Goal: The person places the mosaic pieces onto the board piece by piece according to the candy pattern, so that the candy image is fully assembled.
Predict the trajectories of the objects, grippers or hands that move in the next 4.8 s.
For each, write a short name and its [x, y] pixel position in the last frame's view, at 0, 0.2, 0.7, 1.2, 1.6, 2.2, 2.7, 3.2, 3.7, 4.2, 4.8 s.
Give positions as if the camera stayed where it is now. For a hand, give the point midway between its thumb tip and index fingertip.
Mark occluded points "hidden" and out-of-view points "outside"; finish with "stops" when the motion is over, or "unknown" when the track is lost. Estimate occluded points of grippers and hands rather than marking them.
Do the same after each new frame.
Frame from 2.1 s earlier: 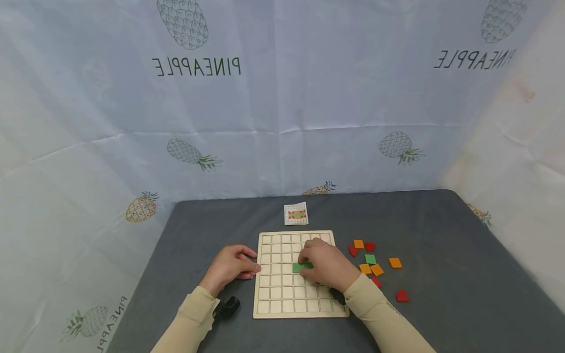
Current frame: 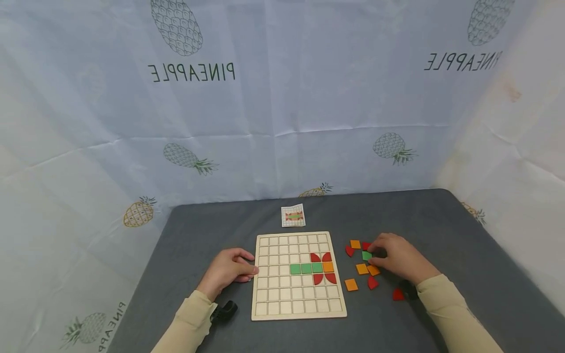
green square tile: [366, 256] [367, 256] [323, 256] [286, 266] stops
orange square tile: [391, 262] [391, 262] [391, 262] [391, 262] [391, 262] [391, 262] [391, 262] [391, 262] [391, 262] [389, 262] [338, 247]
right hand: [371, 263] [371, 263] [327, 263] [288, 273] [286, 275] [286, 274] [307, 263] [364, 259] [396, 266] [394, 268] [342, 251]

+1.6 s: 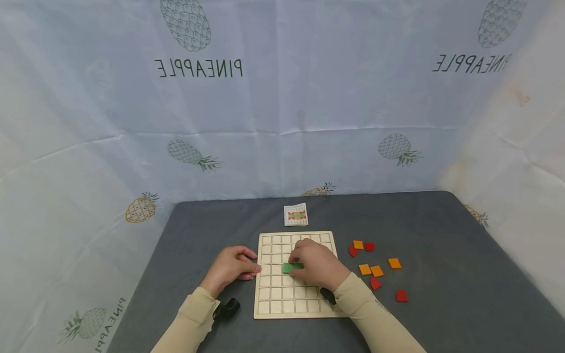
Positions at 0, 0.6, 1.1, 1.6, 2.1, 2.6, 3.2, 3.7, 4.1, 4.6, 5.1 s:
orange square tile: [395, 263] [395, 263] [395, 263] [395, 263] [395, 263] [393, 263] [342, 247] [310, 254] stops
right hand: [290, 274] [289, 273] [310, 262] [368, 260] [399, 267] [398, 269] [346, 252] [313, 259] stops

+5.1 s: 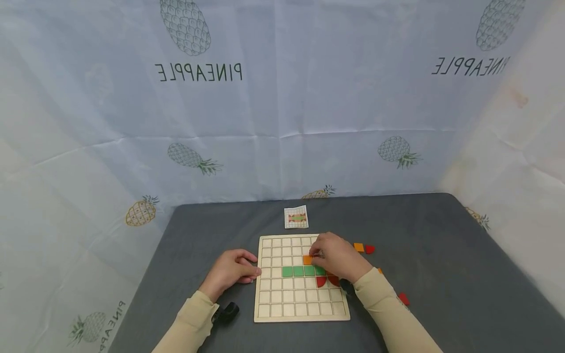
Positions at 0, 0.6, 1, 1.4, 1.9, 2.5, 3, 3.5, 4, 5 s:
orange square tile: hidden hidden [377, 272] [376, 268] [329, 267] [312, 279] stops
right hand: [312, 263] [367, 273] [380, 279] [378, 277] [331, 274] [314, 285] [314, 286] [314, 286] [315, 285] [362, 251]

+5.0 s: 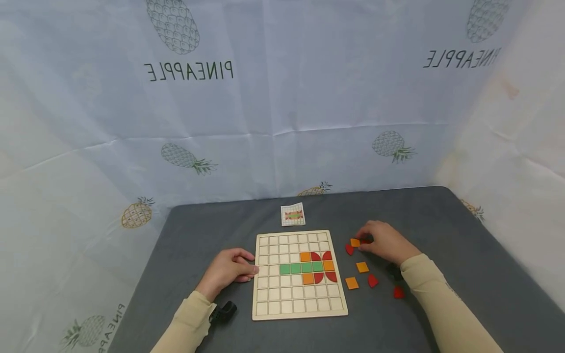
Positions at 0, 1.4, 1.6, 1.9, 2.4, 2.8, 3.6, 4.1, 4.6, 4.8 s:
orange square tile: [355, 242] [296, 255] stops
orange square tile: [362, 267] hidden hidden hidden hidden hidden [363, 266] [360, 263] [327, 262] [310, 269]
right hand: [358, 248] [297, 261] [296, 262] [296, 261] [295, 260] [310, 257] [365, 271] [364, 270] [331, 270] [313, 275]

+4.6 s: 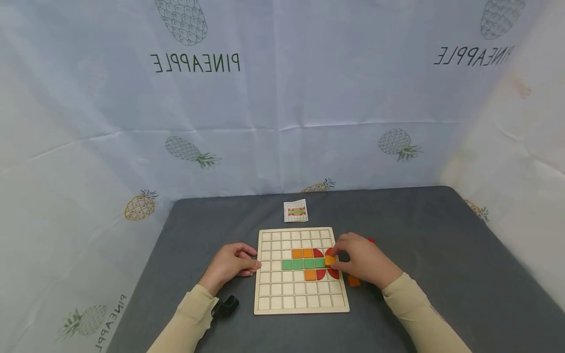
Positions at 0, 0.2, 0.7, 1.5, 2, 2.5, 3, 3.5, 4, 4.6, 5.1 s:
orange square tile: [329, 260] [312, 266] [301, 274] stops
red quarter-circle tile: [353, 247] [353, 247] [353, 247] [353, 247] [353, 247] [353, 247] [354, 249] [349, 248] [307, 240] [288, 253] [287, 254]
right hand: [333, 268] [315, 272] [302, 280] [302, 281] [305, 277] [351, 251] [354, 252] [351, 252] [308, 247] [289, 258] [288, 258]

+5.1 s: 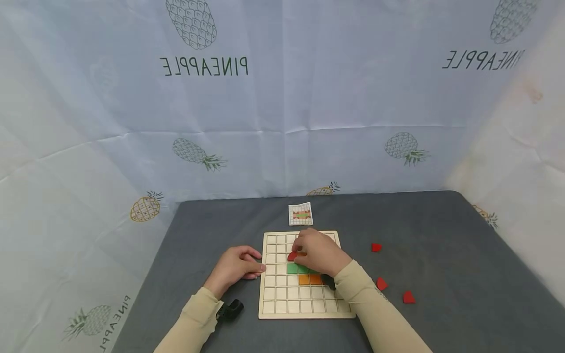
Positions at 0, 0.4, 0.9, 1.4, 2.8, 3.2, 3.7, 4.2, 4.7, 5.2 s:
red quarter-circle tile: [409, 297] [409, 297] [409, 297] hidden [403, 296] [401, 294] [354, 272] [299, 275] [293, 277] [293, 277]
right hand: [293, 261] [294, 261] [293, 262] [325, 266] [404, 308] [403, 306] [355, 282] [301, 281] [295, 283] [297, 284]

